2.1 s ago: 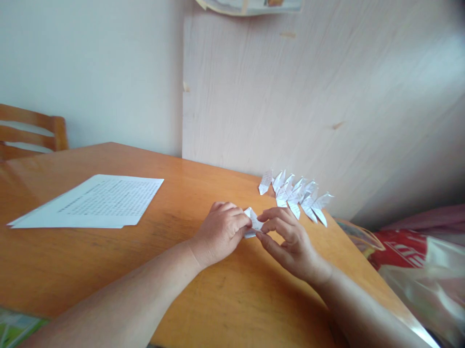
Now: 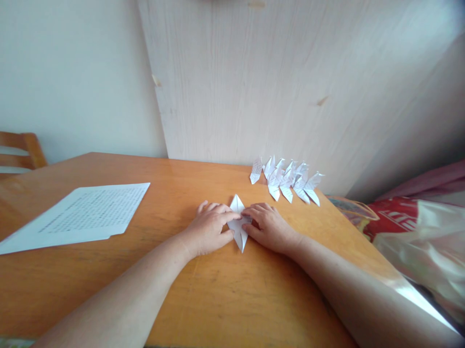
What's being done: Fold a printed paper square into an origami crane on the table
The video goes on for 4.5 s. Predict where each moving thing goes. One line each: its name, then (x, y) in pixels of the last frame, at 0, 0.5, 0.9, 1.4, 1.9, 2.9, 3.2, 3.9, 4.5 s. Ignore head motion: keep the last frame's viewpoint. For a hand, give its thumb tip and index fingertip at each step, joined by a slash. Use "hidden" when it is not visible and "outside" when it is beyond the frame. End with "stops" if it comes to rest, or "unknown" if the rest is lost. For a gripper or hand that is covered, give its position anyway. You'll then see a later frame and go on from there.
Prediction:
left hand: (232, 231)/(243, 219) (230, 232)/(243, 227) (239, 235)/(244, 229) (241, 251)/(244, 228) (240, 252)/(246, 225) (245, 257)/(247, 228) (246, 257)/(246, 227) (244, 259)/(245, 227) (243, 251)/(245, 227)
right hand: (245, 226)/(240, 217) (250, 222)/(240, 213) (247, 226)/(241, 217) (247, 239)/(238, 216) (251, 228)/(241, 223) (261, 268)/(238, 257) (261, 272)/(238, 259) (262, 275)/(243, 265) (261, 277)/(243, 264)

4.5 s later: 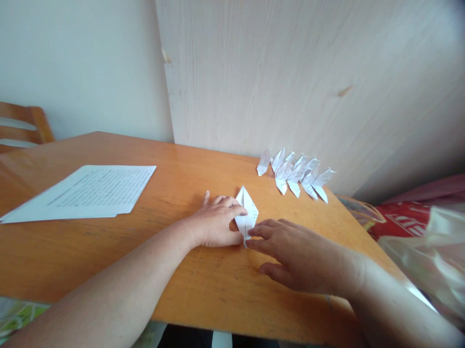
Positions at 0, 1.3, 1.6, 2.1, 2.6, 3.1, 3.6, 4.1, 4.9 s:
left hand: (248, 240)/(250, 218) (249, 232)/(249, 218) (248, 233)/(248, 212) (248, 234)/(247, 202) (236, 207)/(246, 201) (239, 209)/(246, 204) (240, 213)/(248, 205) stops
right hand: (265, 267)/(247, 253) (261, 249)/(247, 247) (260, 213)/(252, 204) (253, 218)/(245, 205) (245, 227)/(238, 229) (253, 231)/(235, 233) (247, 239)/(235, 244) (252, 217)/(244, 215) (249, 216)/(245, 215)

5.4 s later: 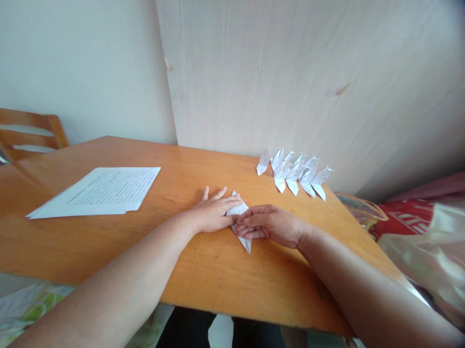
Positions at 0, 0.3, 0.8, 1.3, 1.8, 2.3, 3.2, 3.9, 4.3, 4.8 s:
right hand: (243, 223)/(238, 222) (246, 229)/(239, 229) (249, 240)/(240, 239) (252, 252)/(244, 249) (258, 213)/(262, 217) (256, 217)/(260, 218) (258, 241)/(260, 243) (254, 216)/(249, 212) (246, 219)/(243, 216) (244, 221)/(234, 223)

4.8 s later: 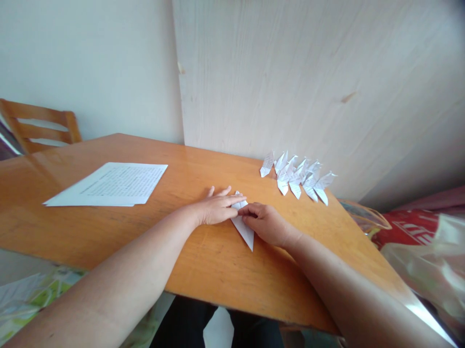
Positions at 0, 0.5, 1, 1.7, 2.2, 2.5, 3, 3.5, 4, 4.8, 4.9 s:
left hand: (237, 212)/(247, 199) (238, 211)/(244, 208) (239, 215)/(244, 207) (232, 216)/(243, 206) (233, 216)/(243, 206) (233, 216)/(243, 207) (233, 216)/(244, 206) (237, 219)/(250, 214) (236, 220)/(249, 213) (235, 213)/(244, 207) (235, 214)/(242, 210)
right hand: (246, 219)/(237, 221) (243, 221)/(230, 223) (242, 228)/(231, 230) (261, 244)/(252, 254) (263, 256)/(258, 266) (261, 255)/(260, 266) (258, 235)/(244, 228) (263, 239)/(245, 229) (268, 272)/(250, 253) (262, 215)/(253, 214) (259, 218)/(250, 216)

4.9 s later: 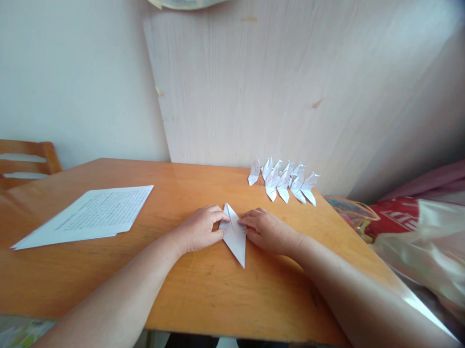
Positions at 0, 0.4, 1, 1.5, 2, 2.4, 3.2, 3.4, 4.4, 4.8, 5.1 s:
partly folded printed origami paper: (233, 234) (225, 234) (223, 233) (225, 231) (225, 230) (228, 222) (228, 222) (229, 223) (232, 228) stops
left hand: (225, 229)/(232, 224) (235, 238)/(232, 224) (221, 240)/(236, 216) (230, 234)/(235, 224) (219, 245)/(232, 224) (224, 228)/(233, 223) (201, 187)/(208, 197) (201, 187)/(208, 198) (219, 220)/(226, 220) (219, 227)/(230, 227) (223, 225)/(229, 229)
right hand: (249, 230)/(240, 229) (241, 238)/(242, 243) (254, 225)/(238, 211) (247, 223)/(238, 223) (252, 217)/(245, 219) (252, 220)/(241, 215) (249, 217)/(243, 218) (249, 217)/(244, 219) (251, 219)/(247, 222) (250, 226)/(241, 227) (250, 225)/(246, 224)

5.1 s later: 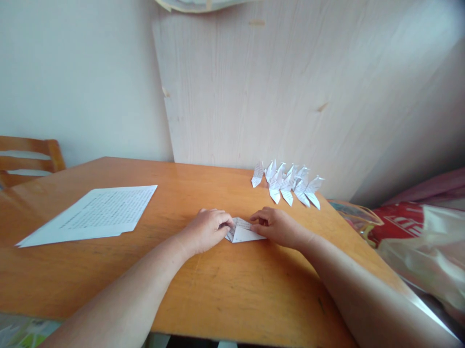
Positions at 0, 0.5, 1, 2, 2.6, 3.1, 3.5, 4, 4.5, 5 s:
left hand: (228, 227)/(234, 231) (236, 231)/(234, 233) (240, 244)/(235, 229) (234, 237)/(238, 232) (229, 237)/(239, 230) (237, 236)/(240, 230) (236, 237)/(239, 229) (231, 239)/(239, 229) (232, 236)/(235, 237) (230, 236)/(228, 242)
right hand: (255, 228)/(251, 226) (255, 230)/(252, 228) (257, 219)/(249, 218) (255, 218)/(247, 220) (264, 229)/(256, 230) (265, 236)/(253, 234) (267, 241)/(251, 233) (262, 239)/(253, 239) (256, 235)/(251, 240) (260, 251)/(248, 245)

